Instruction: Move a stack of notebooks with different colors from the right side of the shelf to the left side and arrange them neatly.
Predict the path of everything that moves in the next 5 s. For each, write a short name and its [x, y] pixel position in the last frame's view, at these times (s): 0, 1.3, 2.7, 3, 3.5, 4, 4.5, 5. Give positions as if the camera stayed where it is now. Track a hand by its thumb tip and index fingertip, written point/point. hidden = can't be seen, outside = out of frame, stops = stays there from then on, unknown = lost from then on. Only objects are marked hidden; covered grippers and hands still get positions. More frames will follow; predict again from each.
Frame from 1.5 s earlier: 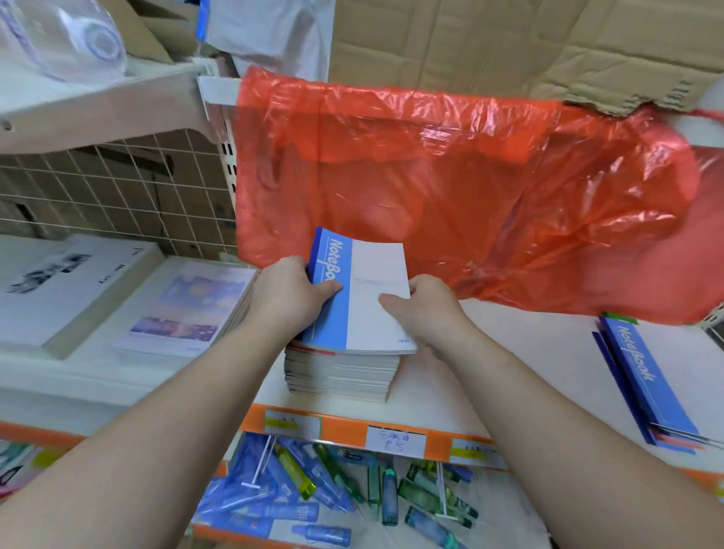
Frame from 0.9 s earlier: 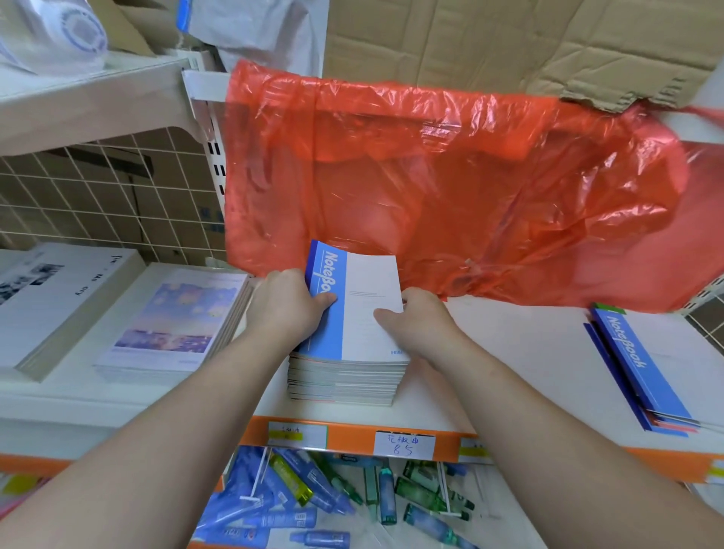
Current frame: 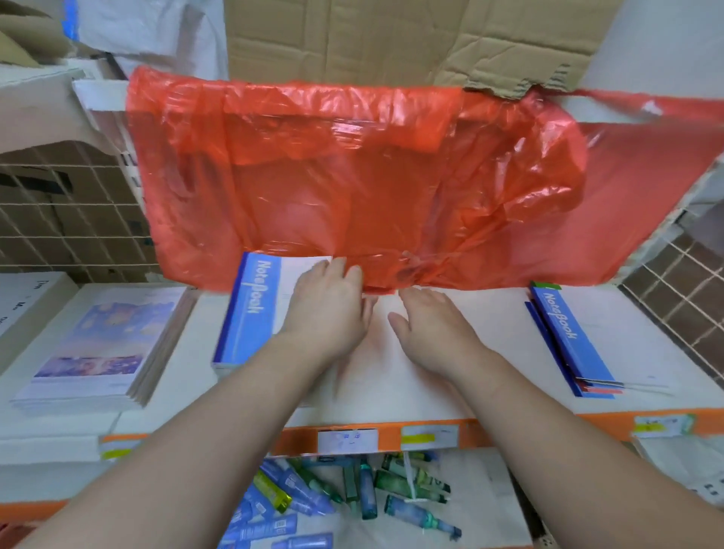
blue and white notebook: [600, 334] [619, 331] [494, 373] [495, 379] [499, 372] [488, 379] [489, 379] [478, 381]
green and white notebook: [546, 285] [546, 285] [486, 323] [479, 332] [466, 330] hidden hidden hidden
gray and white notebook: hidden hidden [634, 322] [619, 325] [547, 311] [510, 323] [510, 324] hidden
pink and white notebook: hidden hidden hidden hidden [635, 328] [629, 328] [626, 325] [513, 314]
left hand: [371, 293]/[353, 282] [503, 341]/[481, 316] [480, 324]/[481, 315] [469, 328]/[476, 315] [474, 319]/[481, 313] [466, 328]/[467, 313] stops
right hand: [392, 311]/[400, 295] [575, 363]/[574, 345] [501, 345]/[502, 354] [570, 358]/[584, 346] [517, 343]/[509, 332] [561, 347]/[578, 340] [582, 362]/[587, 342] [492, 359]/[482, 351]

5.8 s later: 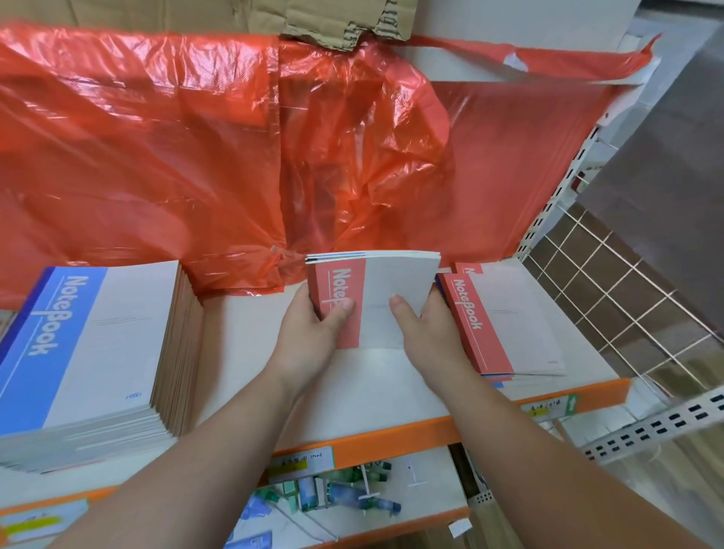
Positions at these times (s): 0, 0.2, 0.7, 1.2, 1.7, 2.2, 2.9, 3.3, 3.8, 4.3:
pink and white notebook: [371, 301] [372, 303] [372, 298] [317, 288] [134, 315] [117, 319] [133, 327] [132, 327] [108, 331] [108, 331]
left hand: [349, 298]/[343, 277] [351, 297]/[342, 278] [343, 299]/[333, 282] [277, 286]/[277, 278] [67, 310]/[55, 314] [44, 302]/[25, 305] [51, 315]/[30, 317] [42, 319]/[19, 330] [300, 314]/[283, 286] [409, 332]/[383, 300]
right hand: [393, 296]/[396, 278] [389, 297]/[393, 282] [390, 300]/[399, 289] [345, 290]/[349, 285] [166, 298]/[178, 293] [136, 306]/[166, 308] [133, 316]/[164, 316] [136, 314]/[169, 321] [334, 322]/[350, 295] [441, 335]/[446, 320]

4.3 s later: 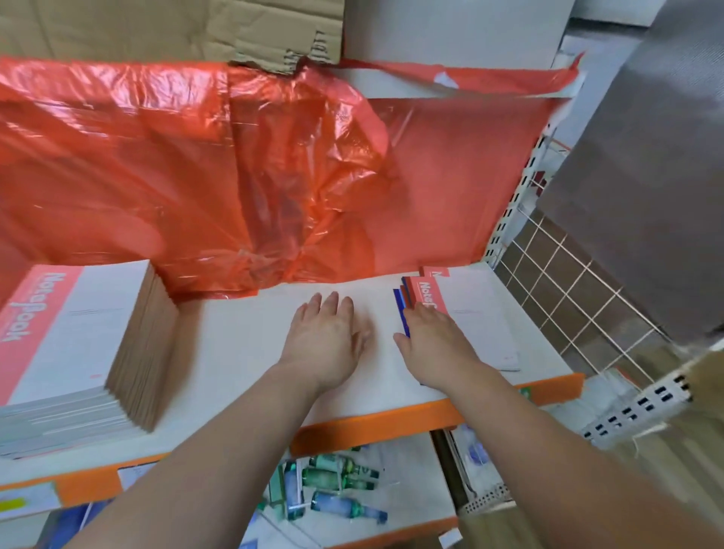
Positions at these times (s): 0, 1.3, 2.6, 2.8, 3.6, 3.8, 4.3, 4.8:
pink and white notebook: [464, 319] [365, 305] [315, 383] [316, 384] [311, 379] [311, 381] [311, 383] [299, 388]
gray and white notebook: hidden [459, 316] [345, 326] [347, 327] [331, 376] [328, 379] [327, 382] hidden
pink and white notebook: [437, 272] [437, 272] [469, 310] [466, 312] [354, 327] [355, 329] [353, 330] hidden
blue and white notebook: hidden hidden [409, 289] [409, 289] [409, 289] [453, 314] [445, 312] [332, 321]
left hand: [363, 328]/[343, 299] [346, 314]/[353, 309] [317, 330]/[326, 313] [318, 330]/[327, 313] [318, 321]/[323, 309] [316, 324]/[324, 310] [316, 325]/[321, 310] [314, 329]/[315, 313]
right hand: [397, 332]/[405, 319] [348, 332]/[344, 329] [413, 339]/[435, 326] [416, 342]/[435, 332] [414, 337]/[433, 315] [419, 355]/[436, 333] [417, 345]/[427, 327] [343, 335]/[343, 330]

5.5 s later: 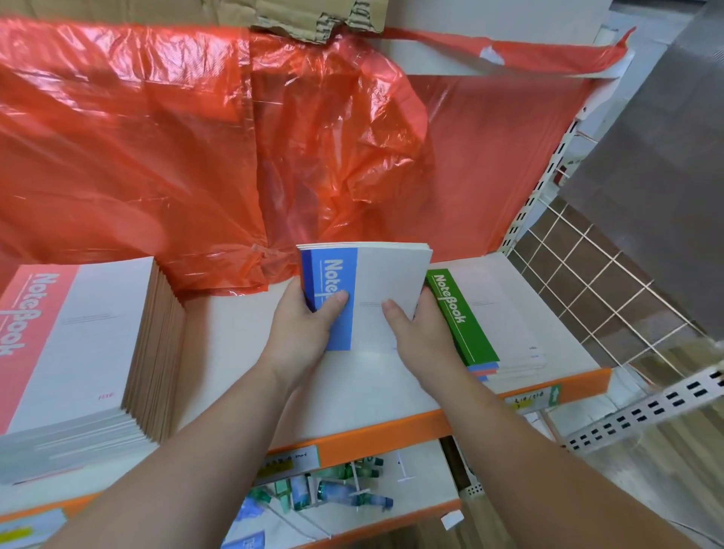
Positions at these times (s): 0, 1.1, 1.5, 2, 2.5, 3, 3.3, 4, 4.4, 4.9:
blue and white notebook: [364, 297] [310, 279] [133, 307] [84, 318] [91, 325] [94, 328] [80, 331] stops
left hand: [342, 293]/[335, 275] [274, 286]/[262, 278] [68, 304]/[33, 295] [6, 311]/outside [14, 316]/outside [15, 321]/outside [4, 316]/outside [350, 332]/[331, 298] [393, 334]/[371, 299] [375, 335]/[356, 311]
right hand: [386, 298]/[391, 284] [347, 299]/[341, 287] [172, 309]/[163, 310] [98, 322]/[107, 333] [98, 329]/[121, 331] [99, 331]/[125, 334] [100, 318]/[119, 337] [393, 330]/[404, 304] [429, 333]/[437, 311] [457, 346]/[457, 327]

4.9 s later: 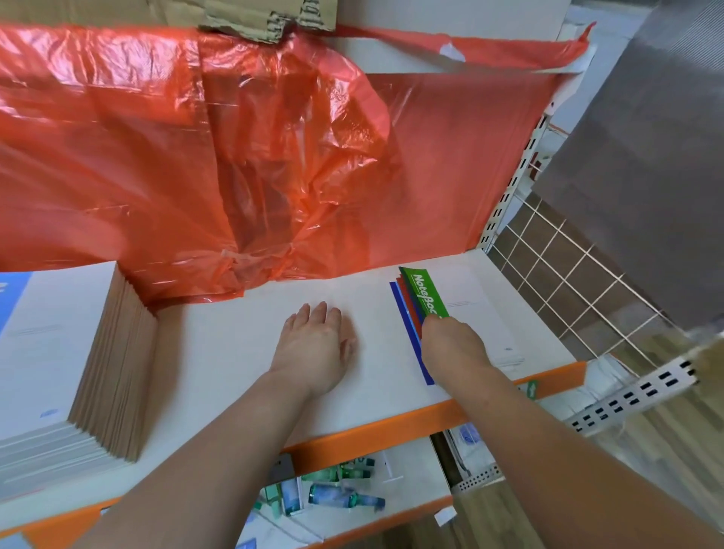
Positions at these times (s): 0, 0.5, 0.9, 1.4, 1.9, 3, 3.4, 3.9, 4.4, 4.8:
green and white notebook: [455, 311] [349, 327] [344, 328] [325, 386] [336, 395] [336, 395] [336, 395] hidden hidden hidden
blue and white notebook: hidden [460, 316] [457, 315] [337, 316] [339, 328] [305, 388] [305, 387] hidden hidden hidden
pink and white notebook: hidden hidden hidden [457, 322] [456, 317] [333, 327] [312, 329] hidden hidden hidden
pink and white notebook: hidden hidden hidden hidden hidden [454, 318] [367, 312] [328, 310] [331, 301] [337, 306]
left hand: [350, 337]/[333, 313] [324, 327]/[327, 313] [314, 330]/[321, 310] [325, 320]/[321, 312] [314, 326]/[313, 313] [310, 325]/[309, 313] [311, 316]/[313, 312] [305, 321]/[308, 298] [306, 305]/[301, 291] [307, 313]/[300, 297]
right hand: [434, 345]/[434, 326] [388, 331]/[390, 322] [428, 353]/[436, 330] [337, 345]/[337, 336] [427, 359]/[438, 335] [424, 358]/[438, 332] [362, 337]/[360, 325] [366, 306]/[375, 295] [360, 307]/[364, 290] [363, 319]/[367, 302]

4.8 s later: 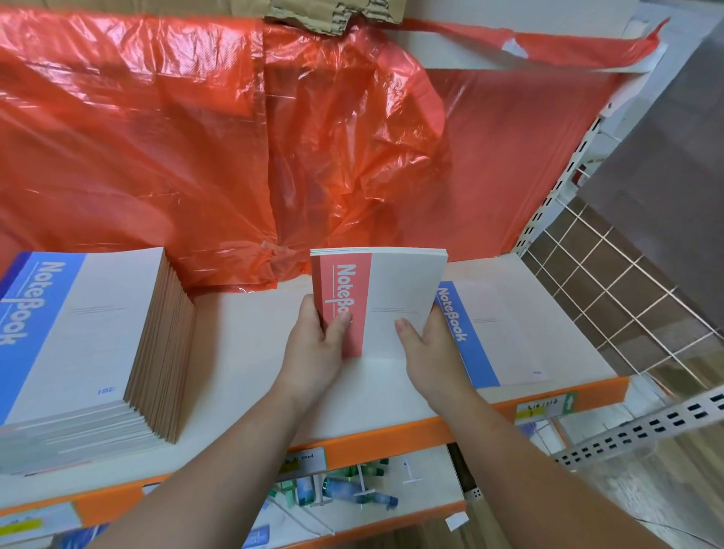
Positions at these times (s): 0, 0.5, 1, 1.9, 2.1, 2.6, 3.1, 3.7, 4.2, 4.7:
pink and white notebook: [377, 303] [373, 296] [173, 293] [56, 320] [59, 323] [54, 328] [87, 327] stops
blue and white notebook: [491, 332] [491, 332] [491, 332] [491, 332] [491, 332] [491, 332] [491, 332] [491, 332] [483, 326] [447, 312]
left hand: [344, 309]/[338, 293] [334, 304]/[331, 283] [123, 279]/[95, 274] [24, 299]/outside [23, 304]/outside [17, 305]/outside [88, 288]/[72, 283] [368, 337]/[344, 299] [375, 336]/[354, 302] [367, 323]/[360, 337]
right hand: [400, 318]/[405, 301] [398, 311]/[395, 295] [218, 289]/[228, 273] [114, 306]/[136, 313] [113, 309]/[140, 311] [108, 312]/[139, 318] [179, 306]/[196, 310] [403, 348]/[411, 322] [451, 355]/[450, 326] [442, 334]/[433, 307]

